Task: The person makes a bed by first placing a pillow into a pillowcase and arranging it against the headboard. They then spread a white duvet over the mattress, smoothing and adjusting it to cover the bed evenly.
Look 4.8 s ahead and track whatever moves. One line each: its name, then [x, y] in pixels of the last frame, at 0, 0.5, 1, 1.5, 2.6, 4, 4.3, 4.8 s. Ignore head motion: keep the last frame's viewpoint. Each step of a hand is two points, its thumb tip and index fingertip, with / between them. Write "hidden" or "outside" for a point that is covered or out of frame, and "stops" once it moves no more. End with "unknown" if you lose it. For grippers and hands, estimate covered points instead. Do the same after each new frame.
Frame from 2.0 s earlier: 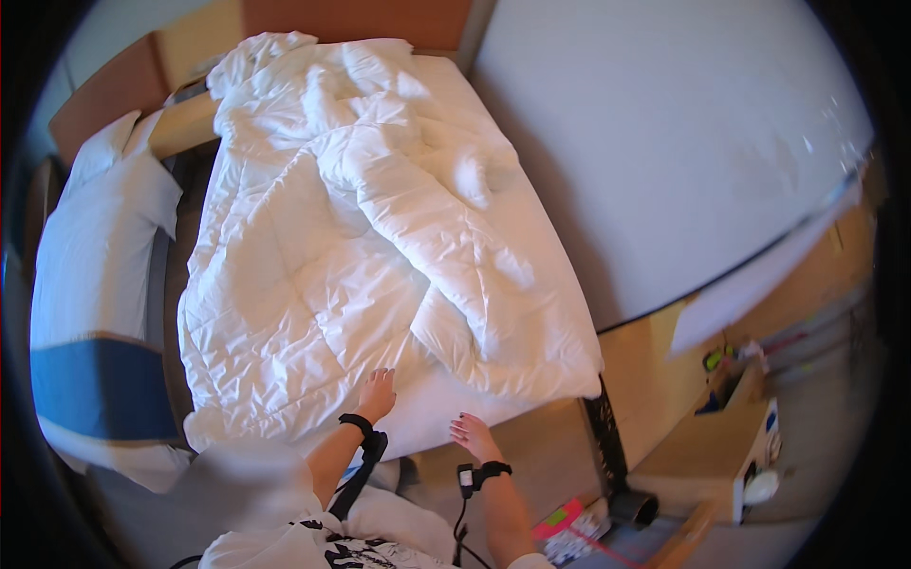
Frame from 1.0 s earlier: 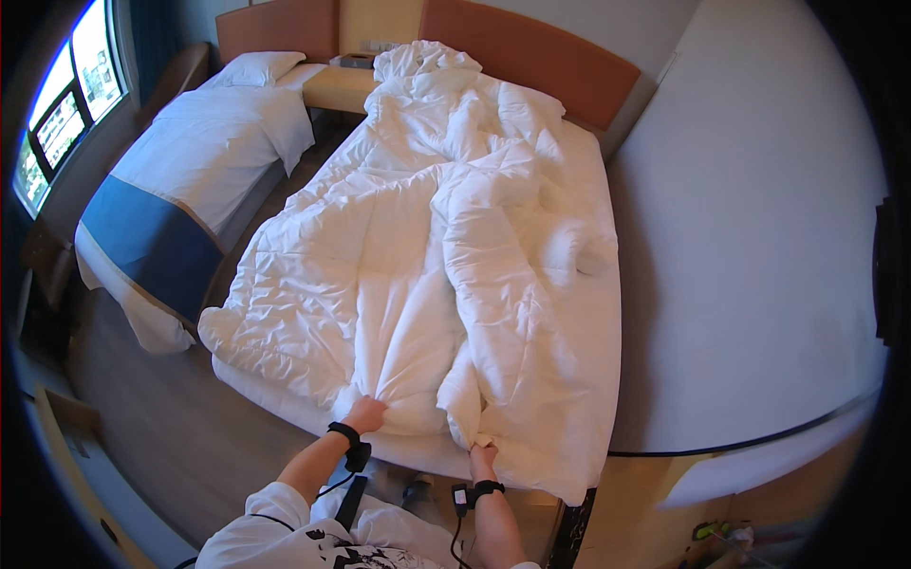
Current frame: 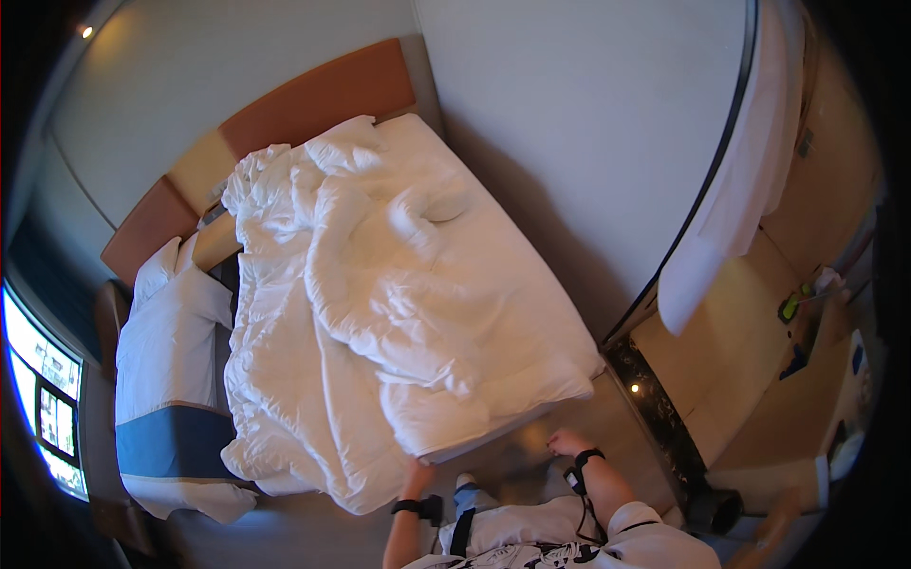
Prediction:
white quilted duvet: [367, 310] [367, 310] [367, 310] [367, 310] [367, 310] [367, 310] [367, 310] [332, 198]
left hand: [427, 462]/[420, 452] [458, 405]/[445, 387] [535, 371]/[503, 369] [538, 368]/[510, 372] [522, 362]/[511, 379] [431, 188]/[417, 197] [421, 166]/[407, 176] [423, 168]/[407, 177]
right hand: [547, 444]/[546, 444] [607, 396]/[603, 393] [626, 348]/[623, 349] [598, 321]/[594, 323] [505, 218]/[506, 221] [394, 174]/[392, 175] [375, 178]/[375, 176] [368, 159]/[367, 165]

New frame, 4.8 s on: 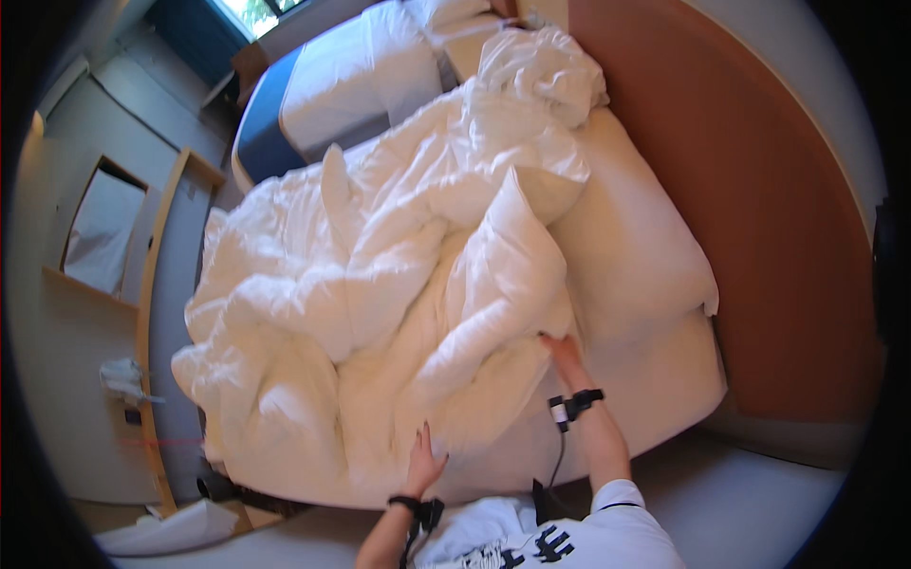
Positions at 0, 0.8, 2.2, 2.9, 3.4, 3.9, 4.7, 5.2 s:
white quilted duvet: [387, 284] [400, 307] [330, 306] [335, 330] [337, 333] [347, 328] [316, 315] [316, 315]
left hand: [448, 454]/[425, 423] [410, 439]/[411, 430] [262, 424]/[271, 421] [300, 488]/[299, 485] [294, 491]/[297, 495] [277, 464]/[282, 461] [236, 459]/[239, 453] [204, 450]/[207, 447]
right hand: [542, 337]/[545, 328] [575, 452]/[572, 446] [375, 450]/[370, 443] [377, 481]/[366, 458] [378, 463]/[373, 455] [395, 485]/[403, 471] [348, 455]/[365, 444] [258, 425]/[264, 409]

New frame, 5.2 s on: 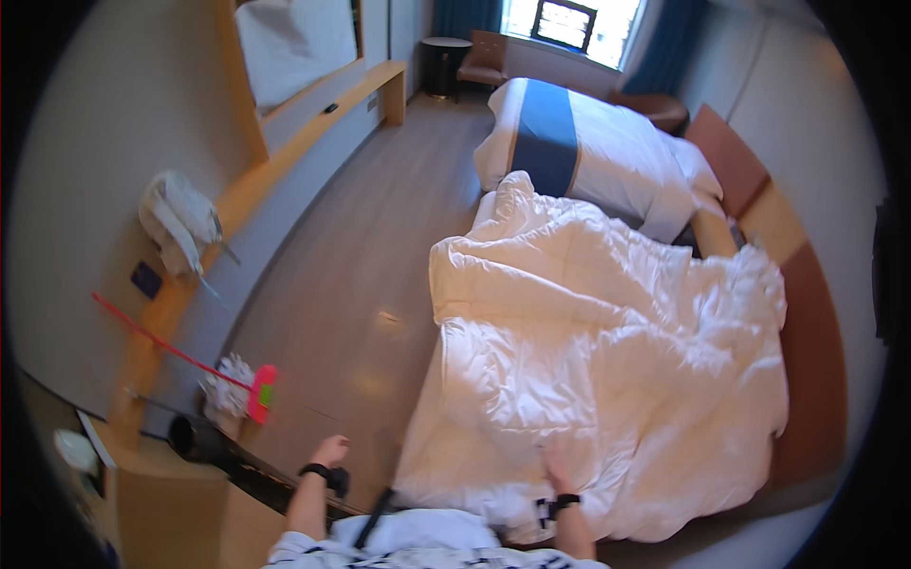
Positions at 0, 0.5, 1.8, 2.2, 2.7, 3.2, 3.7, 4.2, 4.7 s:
white quilted duvet: [591, 363] [591, 363] [604, 319] [618, 308] [635, 296] [647, 324] [662, 337] [684, 345] [693, 359]
left hand: [344, 446]/[347, 440] [265, 453]/[265, 453] [327, 256]/[328, 260] [385, 200]/[387, 204] [446, 164]/[447, 167] [523, 163]/[522, 167] [646, 214]/[647, 219] [684, 290]/[693, 299] [680, 300]/[680, 307]
right hand: [541, 451]/[558, 435] [485, 459]/[497, 450] [481, 232]/[496, 232] [502, 258]/[512, 268] [555, 218]/[565, 231] [558, 246]/[555, 253] [631, 275]/[626, 284] [667, 299]/[655, 319] [663, 285]/[666, 298]

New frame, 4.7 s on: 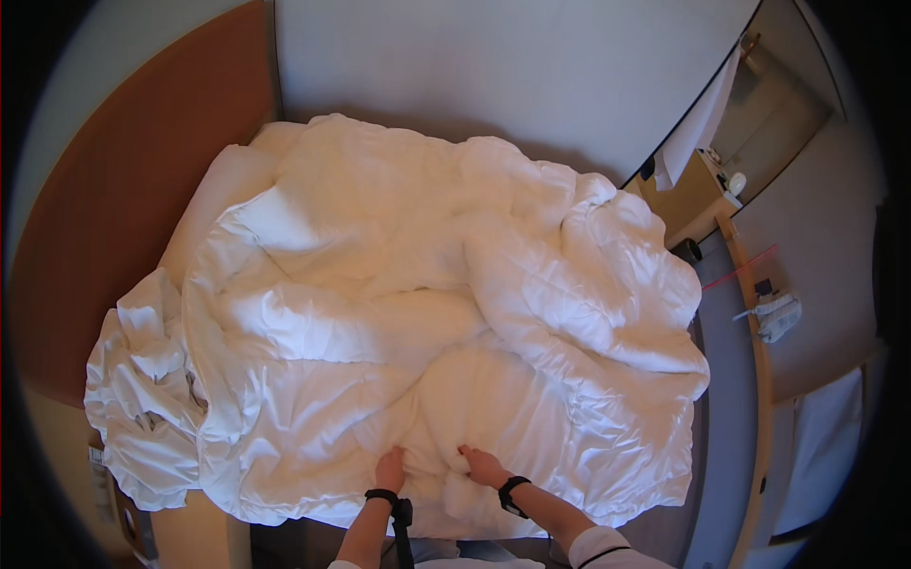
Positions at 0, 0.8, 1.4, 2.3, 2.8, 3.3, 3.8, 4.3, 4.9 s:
white quilted duvet: [448, 327] [468, 378] [422, 402] [331, 348] stops
bundled white duvet cover: [142, 391] [142, 391] [142, 391] [142, 391] [146, 409] [150, 406] [105, 403] [47, 389] outside
left hand: [398, 465]/[399, 451] [348, 480]/[351, 480] [349, 549]/[343, 540] [195, 546]/[174, 543] [137, 462]/[114, 455] [165, 457]/[159, 448] [134, 456]/[120, 440] [125, 495]/[86, 467] [251, 528]/[177, 512]
right hand: [466, 475]/[460, 452] [493, 455]/[490, 451] [498, 497]/[488, 482] [266, 436]/[248, 415] [210, 337]/[214, 307] [182, 411]/[188, 403] [130, 439]/[130, 416] unknown

